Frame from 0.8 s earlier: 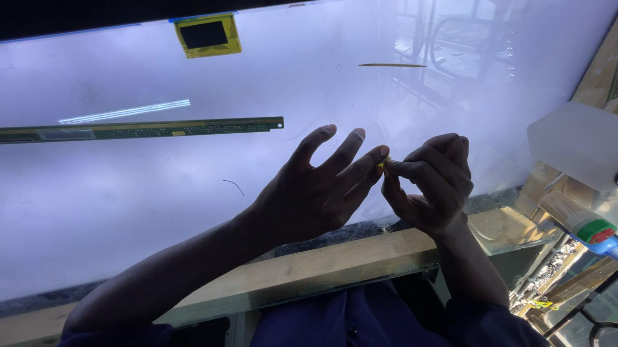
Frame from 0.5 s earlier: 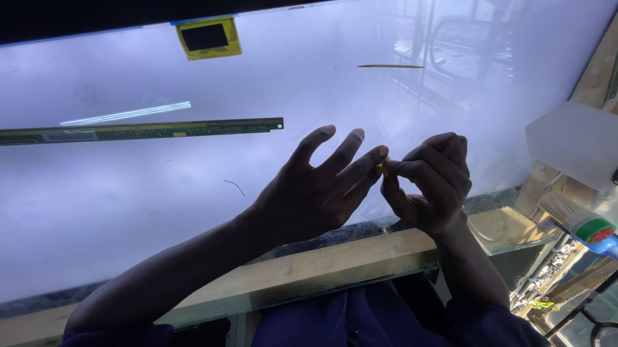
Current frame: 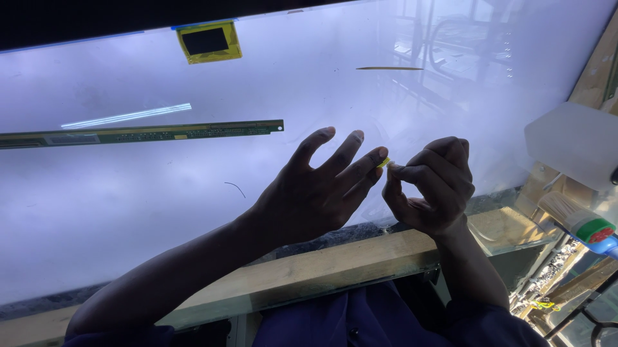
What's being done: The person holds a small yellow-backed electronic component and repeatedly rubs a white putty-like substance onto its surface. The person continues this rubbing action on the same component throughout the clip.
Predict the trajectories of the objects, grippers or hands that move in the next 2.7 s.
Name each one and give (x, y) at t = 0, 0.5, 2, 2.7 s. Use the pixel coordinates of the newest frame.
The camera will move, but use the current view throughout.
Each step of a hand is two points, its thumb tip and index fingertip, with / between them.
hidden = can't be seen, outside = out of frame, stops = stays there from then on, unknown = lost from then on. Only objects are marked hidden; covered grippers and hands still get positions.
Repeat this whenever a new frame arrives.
small yellow electronic component: (383, 163) (386, 161) (392, 168) (396, 179)
small white putty wad: (391, 167) (394, 166) (499, 223) outside
left hand: (374, 172)/(381, 157) (373, 173)/(382, 160) (373, 174)/(387, 176) (362, 178)/(393, 180)
right hand: (394, 161)/(396, 174) (394, 162)/(398, 175) (517, 216)/(515, 234) outside

